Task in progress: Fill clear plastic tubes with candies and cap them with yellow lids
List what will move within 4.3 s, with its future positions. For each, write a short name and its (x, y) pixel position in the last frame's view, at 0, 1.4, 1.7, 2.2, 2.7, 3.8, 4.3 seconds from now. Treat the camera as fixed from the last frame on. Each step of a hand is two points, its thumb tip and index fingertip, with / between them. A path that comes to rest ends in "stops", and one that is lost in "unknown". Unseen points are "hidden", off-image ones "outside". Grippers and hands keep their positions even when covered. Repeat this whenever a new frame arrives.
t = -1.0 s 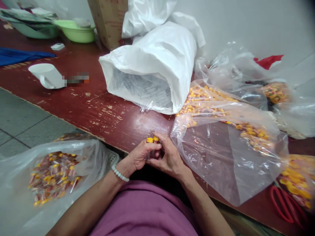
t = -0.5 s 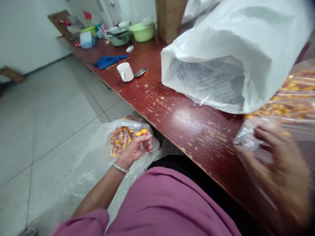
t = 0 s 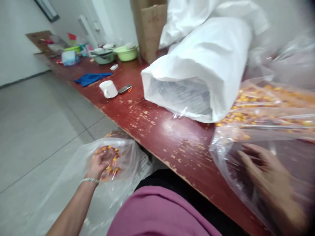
pair of clear plastic tubes: (180, 114) (175, 115) (176, 122) (178, 133) (180, 133) (210, 160) (218, 170)
left hand: (111, 153)/(110, 148) (169, 118)/(171, 116) (177, 128)/(180, 120) (187, 135)/(190, 127) (188, 136)/(189, 129) (231, 176)/(222, 170) (231, 182)/(219, 180)
right hand: (244, 153)/(244, 146) (183, 120)/(182, 110) (179, 123)/(178, 114) (241, 141)/(230, 133) (226, 137)/(228, 132) (232, 160)/(238, 158) (266, 144)/(255, 134)

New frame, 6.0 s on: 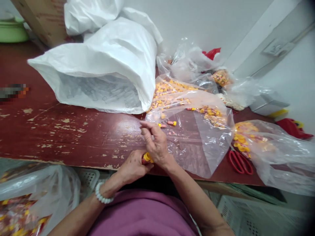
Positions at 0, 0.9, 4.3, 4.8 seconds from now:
pair of clear plastic tubes: (145, 159) (134, 149) hidden hidden
left hand: (151, 164)/(149, 163) (148, 152)/(143, 152) (41, 170)/(38, 164) (126, 103)/(130, 97)
right hand: (147, 129)/(143, 123) (169, 133)/(167, 133) (188, 131)/(185, 129) (138, 101)/(132, 98)

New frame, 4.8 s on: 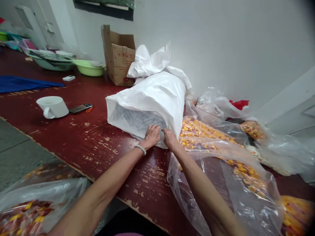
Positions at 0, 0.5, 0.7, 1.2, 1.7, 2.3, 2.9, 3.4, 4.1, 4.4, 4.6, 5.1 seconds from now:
pair of clear plastic tubes: hidden hidden (149, 149) (140, 170) (143, 170) (147, 174) (151, 183) (161, 190) (158, 186) (163, 190) (170, 196) (172, 205)
pair of clear plastic tubes: hidden hidden hidden (154, 163) (158, 164) (162, 165) stops
red candy with yellow lid: (196, 169) (196, 169) (196, 169) (196, 169) (196, 169) (196, 169) (197, 171) (168, 189) (162, 185) (167, 188) (174, 195) hidden
red candy with yellow lid: (185, 169) (185, 169) (185, 169) (185, 169) (185, 169) (185, 169) (185, 169) (184, 169) (183, 168) (194, 174) (180, 180) (176, 204)
left hand: (157, 136)/(160, 131) (152, 141)/(155, 138) (146, 151)/(148, 149) (139, 181)/(142, 157) (138, 165)/(144, 166) (151, 187)/(158, 169) (161, 189)/(163, 179) (171, 202)/(173, 195) (172, 199)/(168, 189) (176, 201)/(173, 195) (183, 209)/(180, 202) (176, 214)/(177, 213)
right hand: (167, 137)/(162, 132) (163, 144)/(160, 137) (157, 149)/(154, 147) (163, 166)/(157, 150) (147, 180)/(141, 175) (153, 180)/(151, 170) (199, 174)/(195, 167) (180, 187)/(175, 175) (184, 173)/(182, 166) (191, 171)/(188, 166) (183, 182)/(181, 176) (184, 173)/(184, 165)

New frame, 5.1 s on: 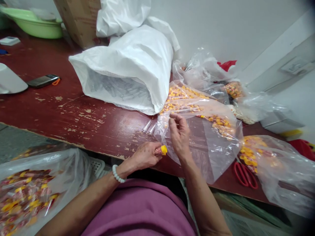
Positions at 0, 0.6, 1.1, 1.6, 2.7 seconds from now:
pair of clear plastic tubes: (158, 151) (111, 160) (95, 174) (96, 174) hidden
red candy with yellow lid: (162, 151) (114, 157) (93, 168) (92, 170) hidden
left hand: (161, 157)/(162, 156) (116, 149)/(125, 159) (89, 153)/(104, 165) (95, 154)/(104, 160) (58, 169)/(51, 163)
right hand: (166, 123)/(166, 118) (186, 122)/(183, 121) (89, 195)/(90, 159) (91, 189)/(93, 167) (131, 141)/(125, 137)

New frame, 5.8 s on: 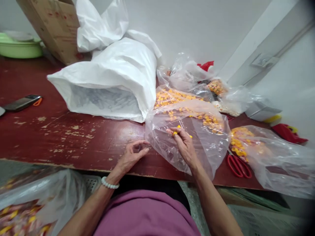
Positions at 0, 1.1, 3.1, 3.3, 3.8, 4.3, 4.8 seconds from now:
pair of clear plastic tubes: (139, 148) hidden (146, 159) (147, 159) (150, 159) (154, 160) (157, 165)
left hand: (148, 149)/(148, 144) (158, 169)/(159, 170) (154, 161)/(151, 155) (155, 160)/(151, 156) (160, 160)/(155, 158) (158, 161)/(158, 161) (158, 168)/(160, 167)
right hand: (171, 138)/(164, 133) (153, 140)/(152, 132) (299, 168)/(292, 164) (286, 165)/(285, 161) (190, 142)/(186, 135) (162, 158)/(155, 153) (165, 139)/(163, 129)

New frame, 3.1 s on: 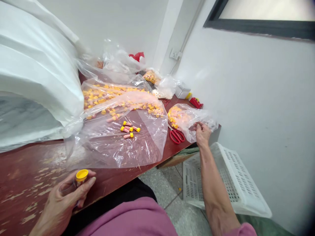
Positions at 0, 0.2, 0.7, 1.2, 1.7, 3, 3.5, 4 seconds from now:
pair of clear plastic tubes: (81, 186) (80, 187) (83, 184) (89, 183) (101, 183) outside hidden hidden
left hand: (94, 181)/(92, 174) (94, 179)/(91, 175) (100, 177)/(96, 176) (100, 177)/(102, 176) (102, 185)/(107, 181) outside unknown
right hand: (200, 125)/(198, 123) (196, 125)/(195, 123) (135, 137)/(129, 132) (96, 175)/(82, 175) (90, 151)/(84, 140) (63, 207)/(55, 171) (123, 130)/(125, 125) (122, 132)/(123, 129)

